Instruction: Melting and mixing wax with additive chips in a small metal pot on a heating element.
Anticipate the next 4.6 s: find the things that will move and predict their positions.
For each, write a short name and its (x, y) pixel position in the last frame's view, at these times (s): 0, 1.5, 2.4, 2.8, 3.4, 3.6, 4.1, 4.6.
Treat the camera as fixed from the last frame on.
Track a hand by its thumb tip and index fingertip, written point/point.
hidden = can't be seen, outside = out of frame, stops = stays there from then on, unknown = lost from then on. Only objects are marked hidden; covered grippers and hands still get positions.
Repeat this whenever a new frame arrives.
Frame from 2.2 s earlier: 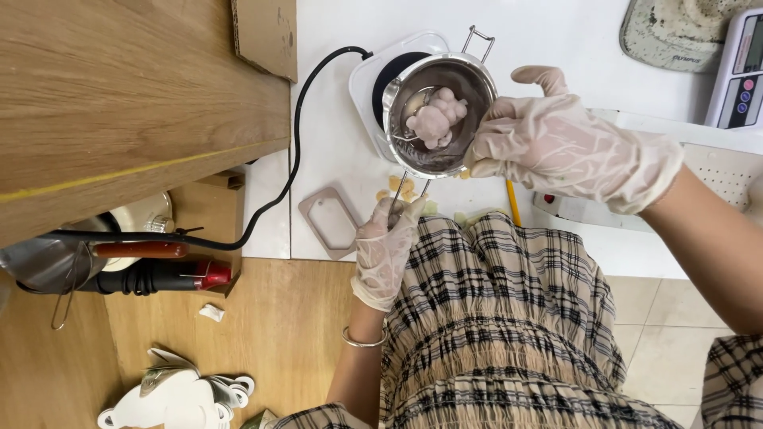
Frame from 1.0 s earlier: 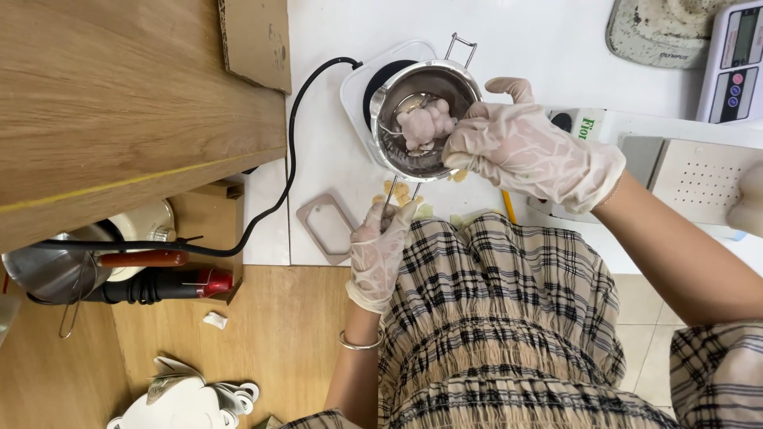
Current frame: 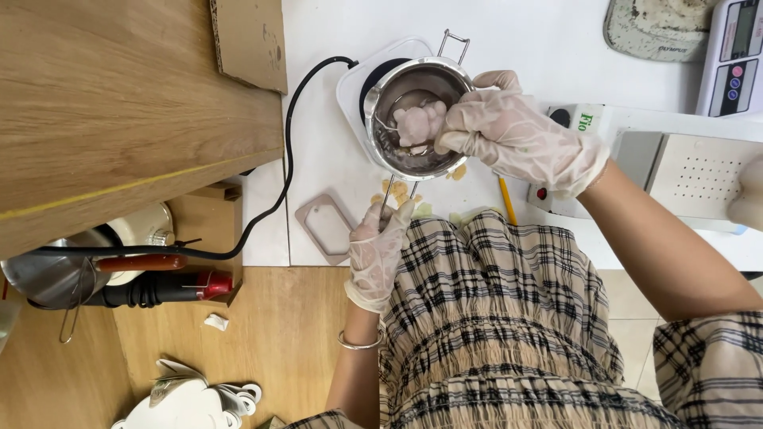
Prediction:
left hand: (411, 207)/(398, 202) (408, 205)/(404, 220) (409, 206)/(402, 223) (408, 207)/(401, 225) (406, 207)/(400, 223) (406, 207)/(398, 226) stops
right hand: (447, 142)/(446, 153) (431, 112)/(439, 130) (437, 137)/(444, 144) (442, 153)/(458, 155) (439, 169)/(456, 166) (445, 168)/(449, 160) (451, 169)/(456, 165) (458, 175)/(462, 164)

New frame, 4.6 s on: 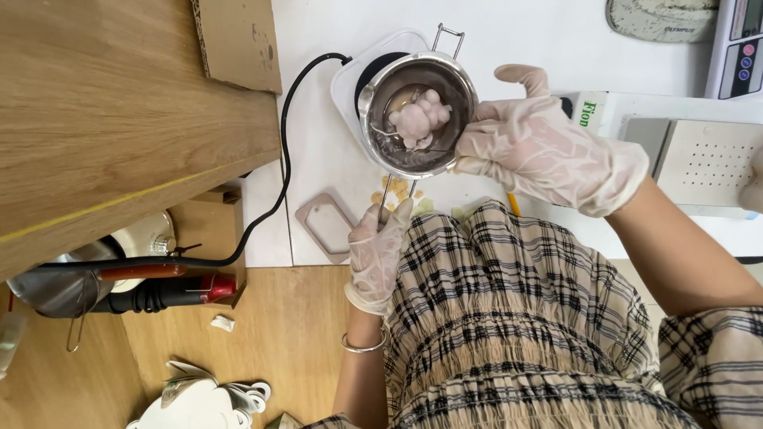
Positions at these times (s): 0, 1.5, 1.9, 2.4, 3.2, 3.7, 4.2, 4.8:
small steel melting pot with wire handle: (418, 114) (417, 119) (416, 120) (414, 120) (424, 124) (424, 124) (419, 122) (402, 128)
pale pink bear-shaped wax piece: (418, 119) (406, 123) (412, 123) (417, 111) (413, 126) (416, 123) (412, 119) (401, 131)
thin gold stirring spoon: hidden (468, 127) (474, 121) (447, 146) (480, 126) (475, 142) (460, 162) (471, 140)
left hand: (407, 204)/(400, 227) (410, 205)/(402, 209) (409, 205)/(403, 206) (408, 205)/(397, 197) (409, 221)/(407, 197) (401, 228)/(413, 198) (412, 211)/(394, 196) (406, 207)/(396, 197)
right hand: (458, 172)/(461, 160) (499, 103)/(488, 118) (503, 123)/(498, 125) (466, 157)/(459, 137) (510, 121)/(499, 126) (504, 146)/(497, 143) (477, 175)/(473, 164) (522, 183)/(526, 143)

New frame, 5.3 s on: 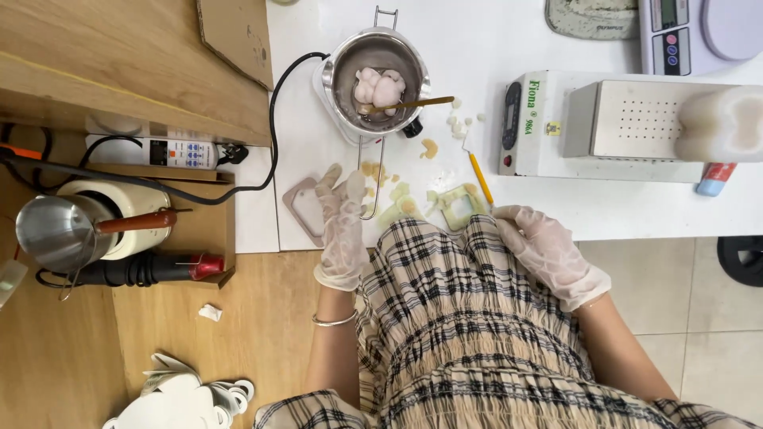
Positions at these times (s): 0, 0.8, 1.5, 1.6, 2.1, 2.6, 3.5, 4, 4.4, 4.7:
small steel melting pot with wire handle: (377, 82) (377, 82) (377, 82) (377, 82) (371, 56) (339, 39) (348, 50) (351, 58) stops
pale pink bear-shaped wax piece: (378, 89) (378, 89) (378, 89) (378, 89) (365, 62) (301, 18) (315, 42) (315, 47) (307, 48) (309, 53)
thin gold stirring spoon: (414, 104) (414, 104) (414, 104) (414, 104) (408, 84) (374, 80) (408, 89) (407, 89) (401, 74) (400, 90)
left hand: (358, 190)/(339, 170) (404, 218)/(364, 195) (410, 164)/(348, 136) (410, 161)/(352, 130) (385, 152)/(356, 141) (370, 144)/(377, 159) (374, 150)/(379, 169) (373, 154)/(381, 161) stops
right hand: (501, 226)/(495, 216) (533, 267)/(521, 241) (482, 141)/(497, 78) (460, 123)/(473, 56) (428, 84)/(436, 77) (395, 92)/(394, 84) (434, 93)/(426, 92) (436, 90)/(427, 90) (427, 94)/(422, 87) (425, 107)/(420, 100)

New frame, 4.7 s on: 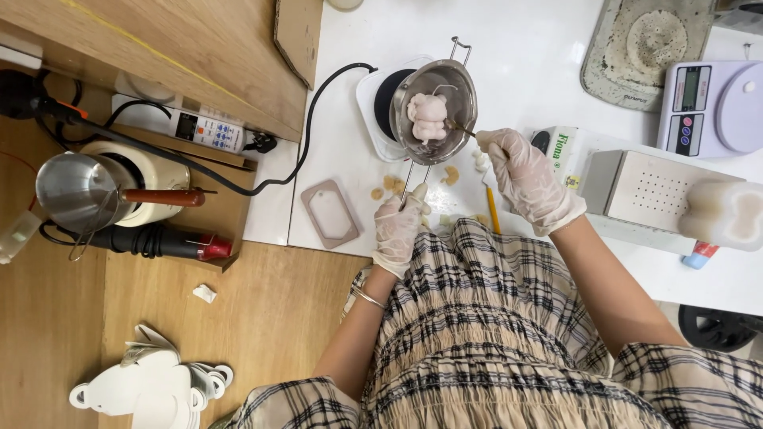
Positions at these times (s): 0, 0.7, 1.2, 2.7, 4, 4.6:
thin gold stirring spoon: (470, 132) (472, 128) (465, 144) (426, 158) (451, 155) (438, 146)
left hand: (422, 192)/(427, 195) (423, 191)/(428, 198) (423, 192)/(427, 204) (419, 192)/(426, 209) (422, 191)/(425, 211) (420, 187)/(425, 203)
right hand: (491, 147)/(484, 140) (493, 144)/(488, 136) (488, 163)/(478, 154) (442, 173)/(435, 173) (459, 186)/(455, 177) (455, 170)/(445, 161)

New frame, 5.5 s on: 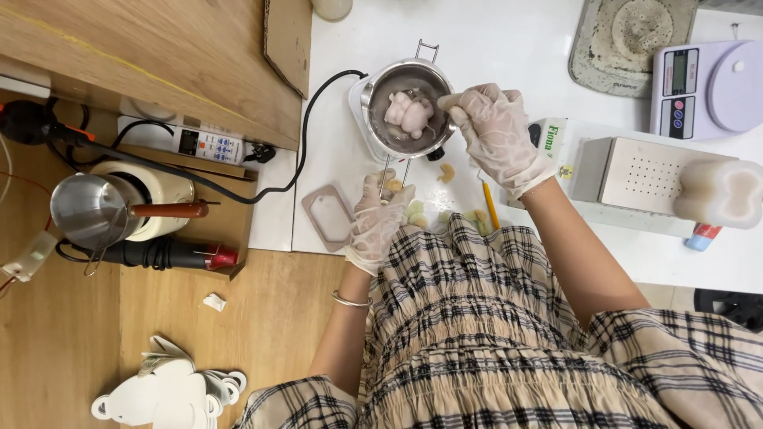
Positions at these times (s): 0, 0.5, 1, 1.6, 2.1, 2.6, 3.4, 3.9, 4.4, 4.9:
thin gold stirring spoon: (439, 106) (454, 116) (454, 116) (435, 98) (456, 96) (457, 101) (418, 126) (408, 140) (446, 132) (434, 122)
left hand: (412, 189)/(395, 177) (409, 182)/(403, 186) stops
right hand: (454, 112)/(444, 106) (469, 165)/(457, 144) (451, 174)/(440, 149) (445, 109)/(444, 91) (474, 87)/(460, 88) (475, 79)/(463, 88) (433, 136)/(422, 120) (429, 157)/(415, 142) (467, 123)/(453, 126) (454, 124)/(446, 114)

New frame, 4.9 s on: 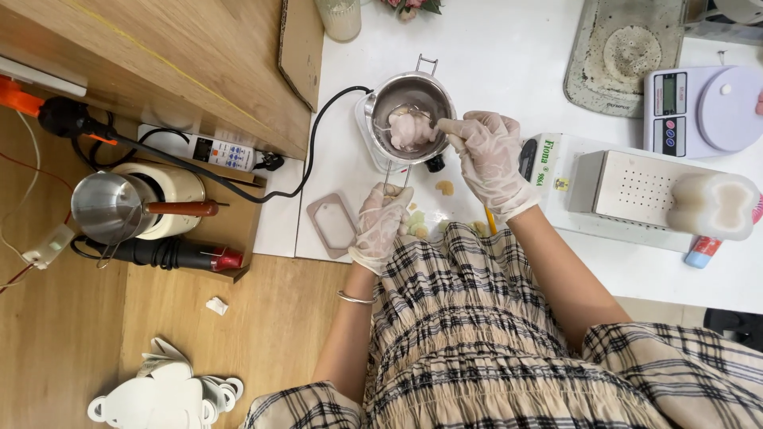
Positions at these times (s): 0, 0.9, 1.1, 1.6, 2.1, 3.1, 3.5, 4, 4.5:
thin gold stirring spoon: (434, 131) (458, 118) (438, 115) (434, 111) (424, 109) (441, 112) (461, 123) (439, 123) (434, 119)
right hand: (452, 133)/(445, 124) (479, 117)/(471, 112) (455, 120)/(450, 114) (449, 119)/(442, 114) (442, 117)/(433, 109) (469, 111)/(458, 107) (489, 112)/(478, 113) (456, 124)/(451, 122) (446, 107)/(443, 109)

